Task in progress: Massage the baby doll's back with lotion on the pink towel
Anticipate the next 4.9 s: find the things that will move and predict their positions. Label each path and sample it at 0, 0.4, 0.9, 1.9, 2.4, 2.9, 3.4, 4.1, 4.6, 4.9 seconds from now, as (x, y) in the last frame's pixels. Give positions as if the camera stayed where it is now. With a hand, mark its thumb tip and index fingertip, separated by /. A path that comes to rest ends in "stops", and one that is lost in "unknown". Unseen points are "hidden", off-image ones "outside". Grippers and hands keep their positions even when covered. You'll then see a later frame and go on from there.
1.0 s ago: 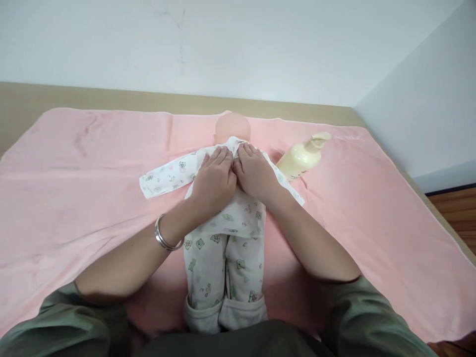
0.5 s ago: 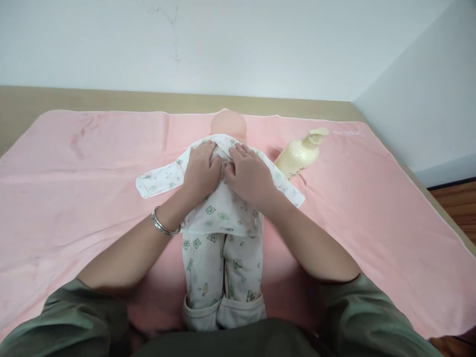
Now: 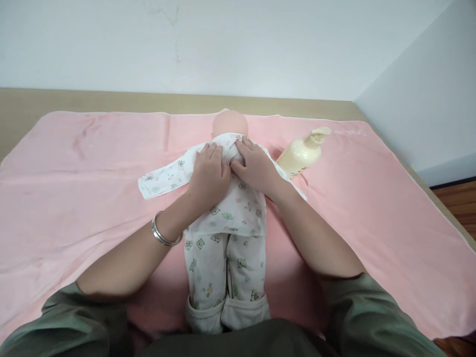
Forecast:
left hand: (223, 164)/(220, 147) (218, 154)/(225, 151) (224, 164)/(225, 146) (217, 156)/(221, 146) (227, 167)/(226, 150) (217, 153)/(220, 144) (221, 158)/(217, 144) (227, 162)/(220, 147) (219, 153)/(219, 142) (228, 163)/(225, 147)
right hand: (233, 159)/(234, 140) (231, 170)/(227, 151) (233, 161)/(239, 143) (226, 172)/(229, 150) (232, 156)/(237, 139) (226, 164)/(231, 143) (228, 162)/(235, 138) (233, 156)/(239, 139) (227, 163)/(231, 145) (232, 155)/(239, 139)

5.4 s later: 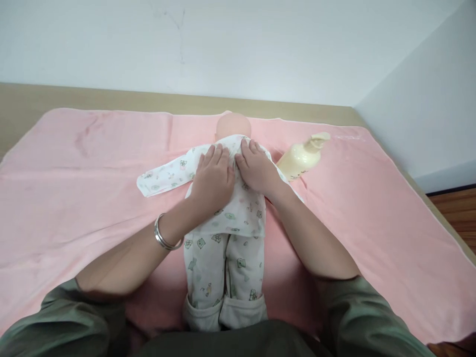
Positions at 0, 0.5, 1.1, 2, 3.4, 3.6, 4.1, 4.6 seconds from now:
left hand: (230, 165)/(226, 149) (220, 153)/(222, 144) (222, 156)/(223, 145) (223, 158)/(220, 145) (225, 158)/(221, 147) (231, 166)/(228, 152) (222, 153)/(227, 149) (229, 165)/(228, 150)
right hand: (237, 155)/(242, 141) (228, 172)/(230, 152) (234, 159)/(240, 142) (235, 158)/(237, 149) (234, 159)/(234, 158) (235, 157)/(238, 150) (228, 166)/(230, 151) (235, 157)/(240, 143)

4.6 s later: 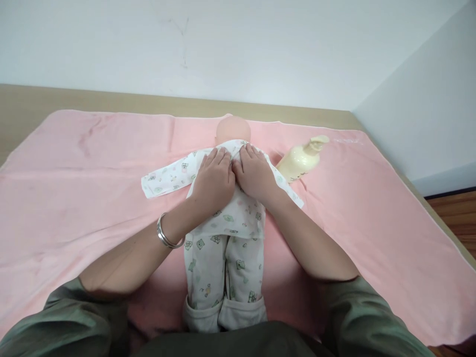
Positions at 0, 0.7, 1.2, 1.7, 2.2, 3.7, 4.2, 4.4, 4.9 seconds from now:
left hand: (230, 166)/(229, 152) (224, 157)/(222, 147) (224, 156)/(223, 146) (223, 156)/(223, 147) (223, 155)/(224, 147) (224, 155)/(229, 151) (229, 162)/(231, 149) unknown

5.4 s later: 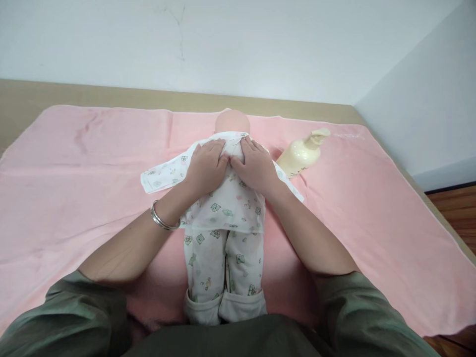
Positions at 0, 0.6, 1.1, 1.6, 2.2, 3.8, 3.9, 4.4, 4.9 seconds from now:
left hand: (225, 152)/(226, 142) (226, 152)/(225, 141) (225, 150)/(226, 151) (231, 158)/(230, 143) (226, 151)/(228, 147) (223, 150)/(224, 141) (224, 151)/(224, 141) (228, 162)/(226, 145) (223, 151)/(224, 142)
right hand: (232, 154)/(242, 136) (233, 155)/(238, 144) (230, 159)/(229, 153) (236, 150)/(239, 150) (232, 153)/(232, 144) (231, 157)/(236, 138) (232, 155)/(238, 137) (232, 155)/(237, 136) (229, 164)/(232, 146)

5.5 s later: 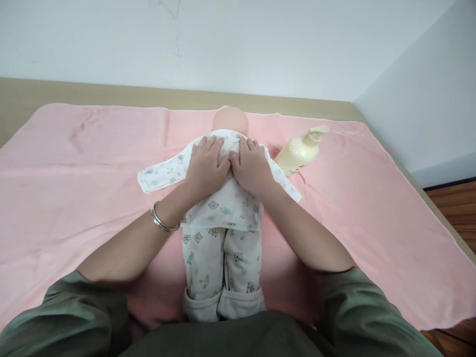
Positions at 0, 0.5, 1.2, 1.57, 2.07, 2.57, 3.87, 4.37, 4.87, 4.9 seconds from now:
right hand: (233, 151)/(241, 137) (233, 152)/(242, 138) (233, 157)/(235, 144) (235, 153)/(238, 143) (236, 153)/(233, 147) (228, 166)/(227, 147) (234, 150)/(234, 139) (224, 165)/(228, 144) (232, 154)/(230, 137) (232, 154)/(230, 136)

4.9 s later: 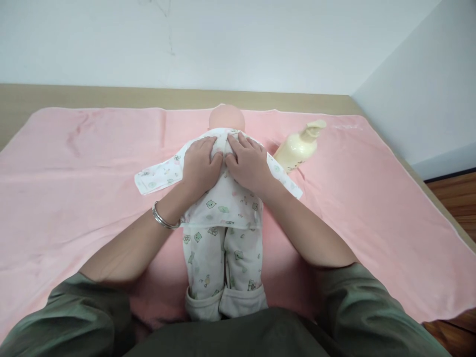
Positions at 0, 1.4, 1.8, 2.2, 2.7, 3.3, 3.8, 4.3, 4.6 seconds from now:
left hand: (217, 150)/(219, 138) (218, 150)/(219, 142) (217, 149)/(222, 142) (216, 149)/(218, 137) (216, 150)/(220, 139) (218, 148)/(223, 141) (221, 155)/(222, 137) (260, 114)/(275, 109) (270, 98)/(280, 104)
right hand: (230, 152)/(227, 135) (227, 155)/(223, 140) (233, 154)/(220, 138) (227, 155)/(221, 138) (233, 148)/(222, 126) (229, 152)/(220, 130) (259, 123)/(247, 97) (328, 90)/(338, 51) (285, 103)/(289, 88)

